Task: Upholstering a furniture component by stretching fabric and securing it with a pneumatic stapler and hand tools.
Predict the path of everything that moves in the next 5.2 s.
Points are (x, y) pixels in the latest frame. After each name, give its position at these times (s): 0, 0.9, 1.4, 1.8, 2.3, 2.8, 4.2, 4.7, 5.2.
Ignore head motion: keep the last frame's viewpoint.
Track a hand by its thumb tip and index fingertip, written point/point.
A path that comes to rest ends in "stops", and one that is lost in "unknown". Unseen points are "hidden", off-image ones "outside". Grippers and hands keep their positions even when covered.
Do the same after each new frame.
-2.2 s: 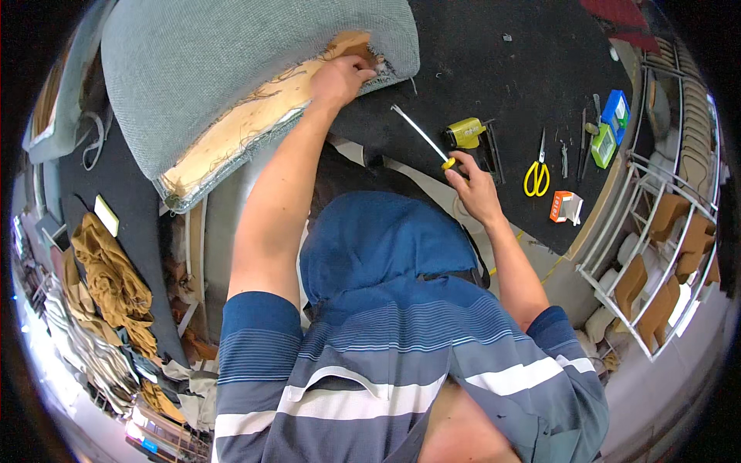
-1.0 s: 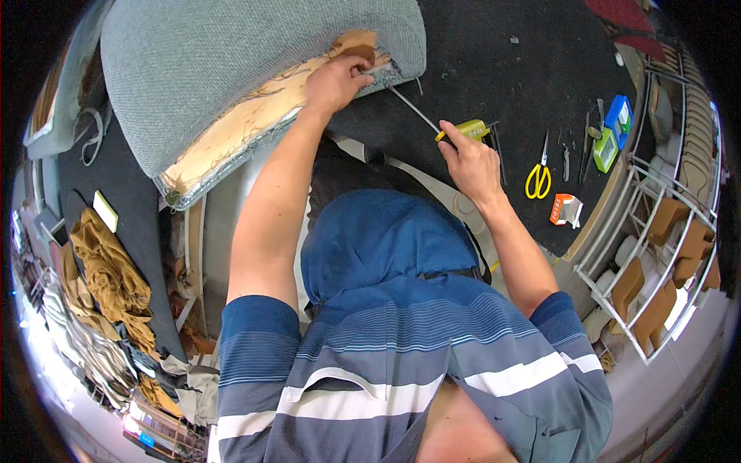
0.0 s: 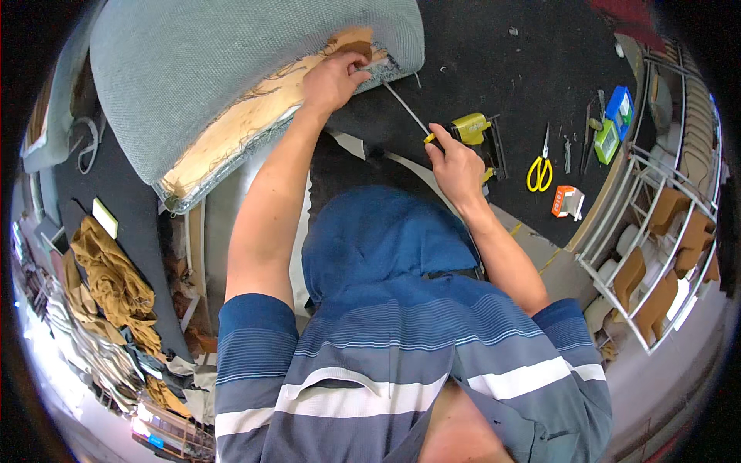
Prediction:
yellow and black handled screwdriver: (420, 125) (421, 120) (415, 128) (429, 170) (418, 123) (421, 114) (412, 120) (419, 133) (423, 132)
left hand: (370, 76)/(363, 61) (368, 79)/(361, 62) (346, 73)/(340, 63) (363, 80)/(348, 65) (361, 78)/(350, 64) (361, 80)/(352, 69) (360, 83)/(350, 67) (354, 79)/(345, 64) (353, 83)/(347, 64)
right hand: (430, 148)/(433, 128) (428, 136)/(431, 139) (434, 137)/(420, 159) (443, 188)/(447, 183) (433, 145)/(434, 123) (440, 135)/(438, 114) (425, 135)/(422, 141) (438, 146)/(424, 165) (432, 161)/(437, 145)

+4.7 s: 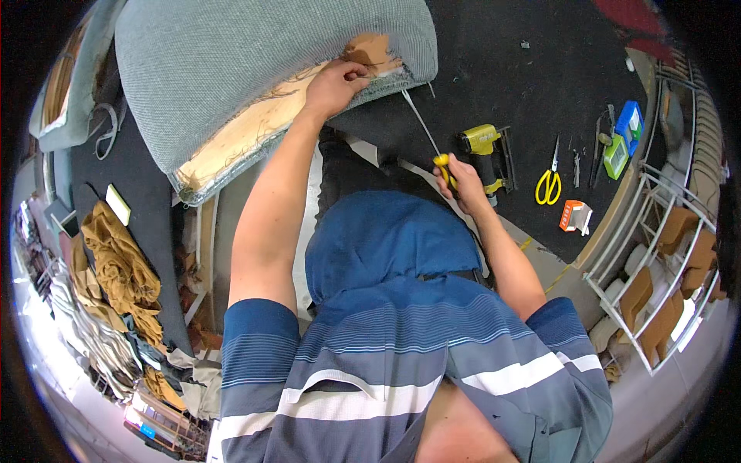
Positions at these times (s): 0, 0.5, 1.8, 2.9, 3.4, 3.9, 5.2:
yellow and black handled screwdriver: (432, 141) (435, 140) (422, 134) (427, 173) (505, 135) (432, 139) (415, 126)
left hand: (371, 85)/(363, 70) (369, 88)/(365, 70) (372, 90)/(366, 70) (366, 84)/(363, 70) (375, 113)/(378, 117) (371, 100)/(376, 107) (362, 104)/(372, 111)
right hand: (450, 154)/(435, 173) (443, 168)/(449, 154) (430, 156)/(428, 140) (448, 167)/(442, 184) (507, 159)/(505, 157) (446, 164)/(453, 145) (434, 147)/(426, 122)

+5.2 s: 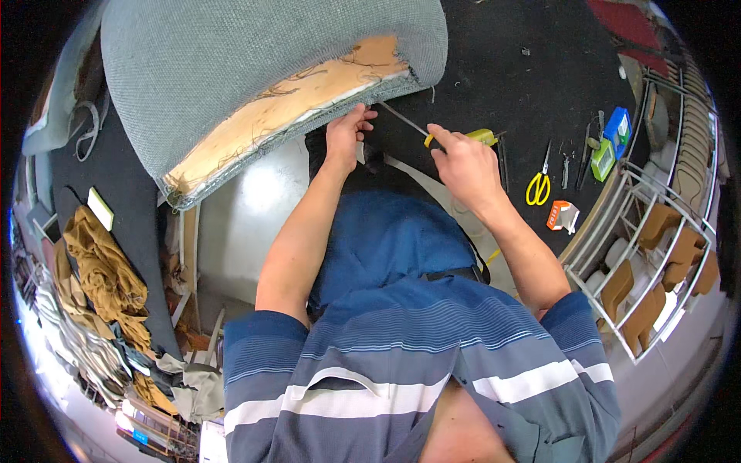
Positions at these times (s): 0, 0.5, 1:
right hand: (438, 151)/(431, 126) (426, 161)/(423, 140) (428, 149)/(429, 146)

